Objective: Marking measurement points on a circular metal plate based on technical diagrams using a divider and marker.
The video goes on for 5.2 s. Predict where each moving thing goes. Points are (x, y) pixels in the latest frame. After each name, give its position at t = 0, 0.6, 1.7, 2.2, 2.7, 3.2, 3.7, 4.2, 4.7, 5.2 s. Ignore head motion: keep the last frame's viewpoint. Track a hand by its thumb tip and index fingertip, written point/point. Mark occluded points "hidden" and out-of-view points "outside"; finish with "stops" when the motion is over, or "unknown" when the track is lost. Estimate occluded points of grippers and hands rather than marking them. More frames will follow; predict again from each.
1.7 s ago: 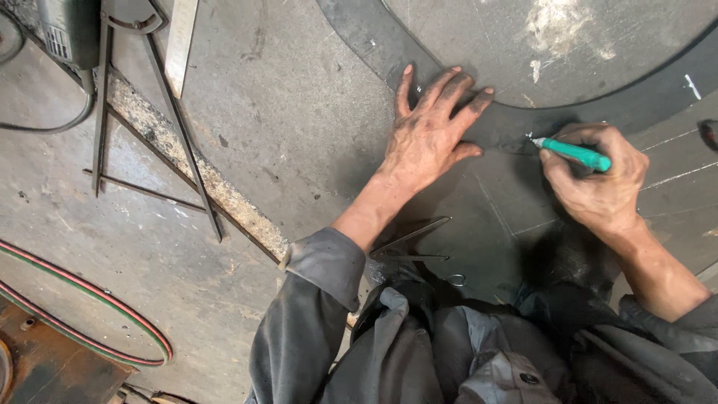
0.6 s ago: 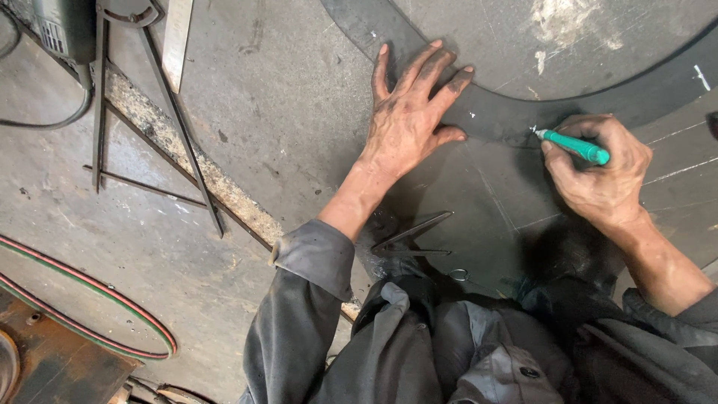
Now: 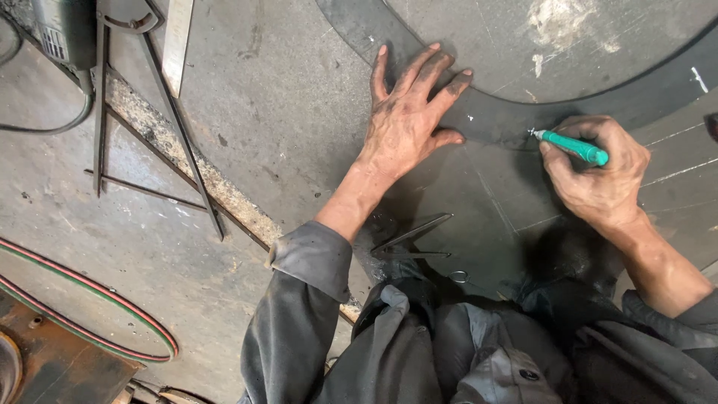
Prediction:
green marker pen: (573, 147) (580, 145) (570, 135) (571, 137) (581, 143) (603, 134) (576, 132) stops
dark oval metal ring plate: (510, 121) (514, 121) (516, 115) (516, 116) (517, 117) (528, 115) (519, 106) stops
left hand: (458, 147)/(473, 77) (482, 151)/(495, 85) (498, 145)/(515, 79) (498, 146)/(516, 81) (482, 146)/(510, 71) (503, 144)/(505, 70) (478, 133)/(484, 58) stops
right hand: (547, 141)/(574, 138) (549, 139)/(579, 139) (543, 128)/(571, 127) (543, 130)/(572, 128) (555, 141)/(579, 136) (572, 131)/(607, 125) (550, 129)/(579, 132) (549, 121)/(582, 124) (549, 123)/(579, 126) (553, 125)/(582, 127)

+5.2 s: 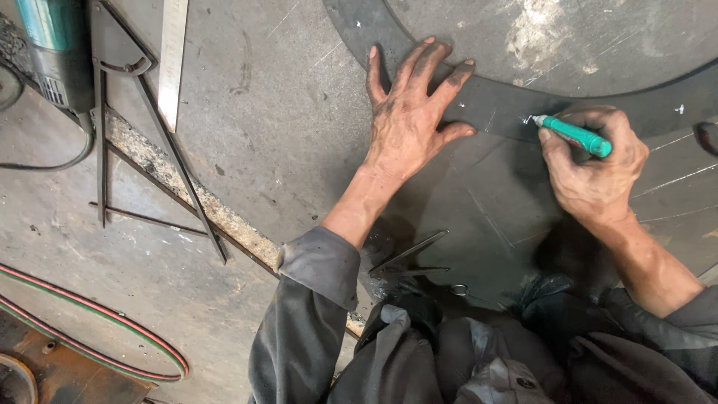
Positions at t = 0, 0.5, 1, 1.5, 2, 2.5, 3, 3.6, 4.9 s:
green marker pen: (573, 134) (572, 134) (568, 136) (609, 129) (559, 125) (557, 123) (551, 130) (552, 132) (544, 134)
dark oval metal ring plate: (508, 110) (508, 110) (504, 111) (513, 114) (500, 107) (498, 108) (495, 109) (496, 109) (480, 113)
right hand: (547, 127)/(576, 127) (546, 132)/(573, 127) (539, 127)/(570, 128) (578, 133)/(610, 130) (531, 120)/(561, 118) (529, 118)/(557, 116) (527, 125)/(553, 121) (526, 126)/(552, 118) (517, 127)/(543, 125)

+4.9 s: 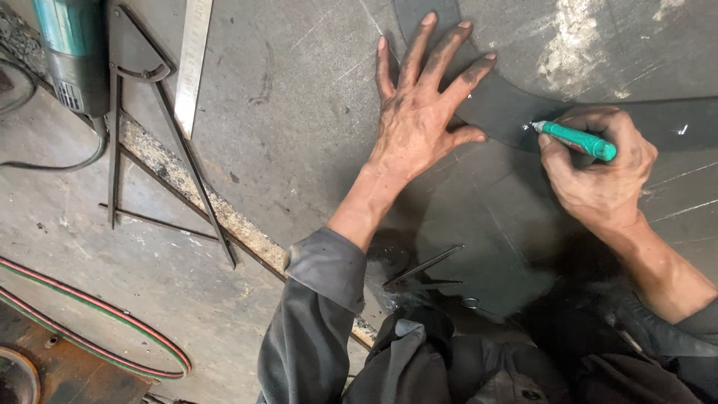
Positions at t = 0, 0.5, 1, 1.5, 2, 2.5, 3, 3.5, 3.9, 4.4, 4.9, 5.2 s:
green marker pen: (576, 139) (570, 142) (572, 136) (604, 136) (578, 142) (579, 143) (573, 148) (573, 148) (577, 143) (597, 141) (570, 146) (569, 144)
dark oval metal ring plate: (507, 114) (508, 113) (508, 111) (514, 120) (515, 115) (515, 115) (513, 115) (514, 117) (513, 117) (508, 117) (521, 119) (512, 120)
left hand: (481, 141)/(497, 65) (482, 139)/(497, 61) (482, 139)/(495, 63) (476, 146)/(494, 68) (487, 146)/(509, 64) (490, 145)/(512, 64) (490, 144)/(512, 64) (489, 143)/(512, 65) (489, 142)/(509, 65) (461, 129)/(496, 53) (510, 160)/(510, 70) (494, 156)/(504, 80)
right hand: (546, 131)/(576, 130) (544, 133)/(571, 133) (543, 128)/(573, 129) (574, 137)/(604, 134) (549, 136)/(582, 139) (551, 134)/(582, 134) (544, 141)/(575, 141) (544, 139)/(575, 138) (549, 134)/(579, 135) (568, 141)/(599, 133) (542, 144)/(573, 137) (540, 140)/(573, 137)

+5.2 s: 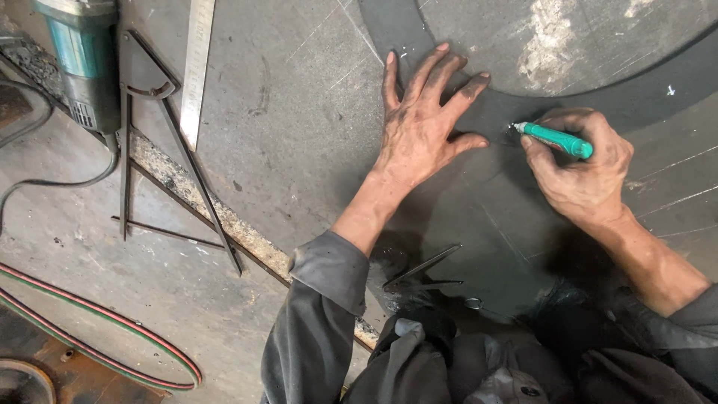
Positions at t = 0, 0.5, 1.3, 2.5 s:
green marker pen: (554, 138) (553, 137) (554, 140) (596, 155)
left hand: (484, 153)/(488, 80) (485, 152)/(488, 82) (485, 154)/(490, 83) (434, 137)/(447, 52)
right hand: (526, 136)/(557, 131) (525, 134)/(555, 131) (526, 135)/(556, 132) (563, 154)/(594, 147)

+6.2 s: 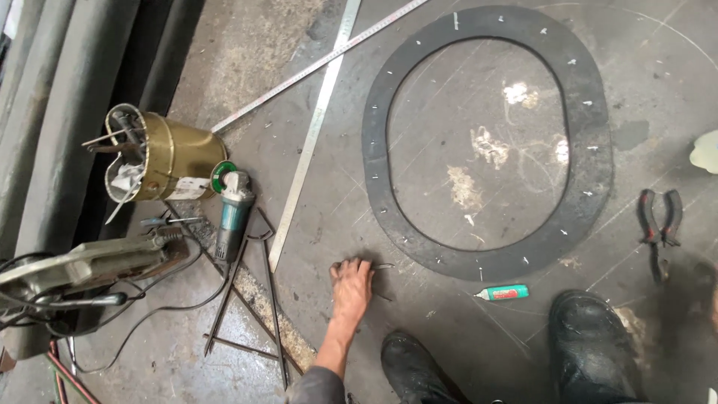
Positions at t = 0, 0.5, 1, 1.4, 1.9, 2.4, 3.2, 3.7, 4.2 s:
small metal divider: (368, 277) (453, 259) (636, 88) (621, 81) (615, 80) (600, 67) (609, 84) (600, 85) (601, 83)
left hand: (370, 272)/(367, 261) (431, 237)/(426, 233) (463, 238)/(443, 199) (461, 243)/(440, 201) (461, 243)/(440, 201) (460, 243)/(439, 200) (462, 245)/(440, 203) (458, 244)/(437, 201) (456, 241)/(435, 199)

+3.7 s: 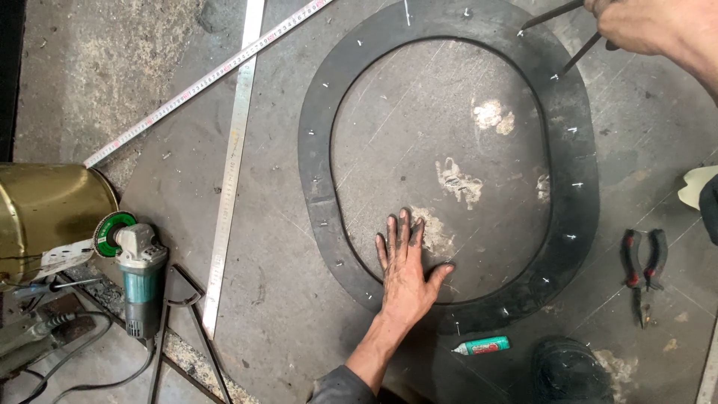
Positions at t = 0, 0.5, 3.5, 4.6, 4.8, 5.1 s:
small metal divider: (576, 28) (576, 25) (606, 26) (558, 340) (604, 307) (546, 336)
left hand: (450, 268)/(416, 220) (448, 265)/(414, 218) (452, 268)/(416, 220) (476, 365)/(472, 371) (416, 333)/(425, 344) (502, 368)/(507, 364)
right hand: outside/(637, 0) (622, 12)/(630, 15) (630, 8)/(638, 11) (568, 345)/(566, 326) (622, 318)/(620, 305) (563, 356)/(558, 330)

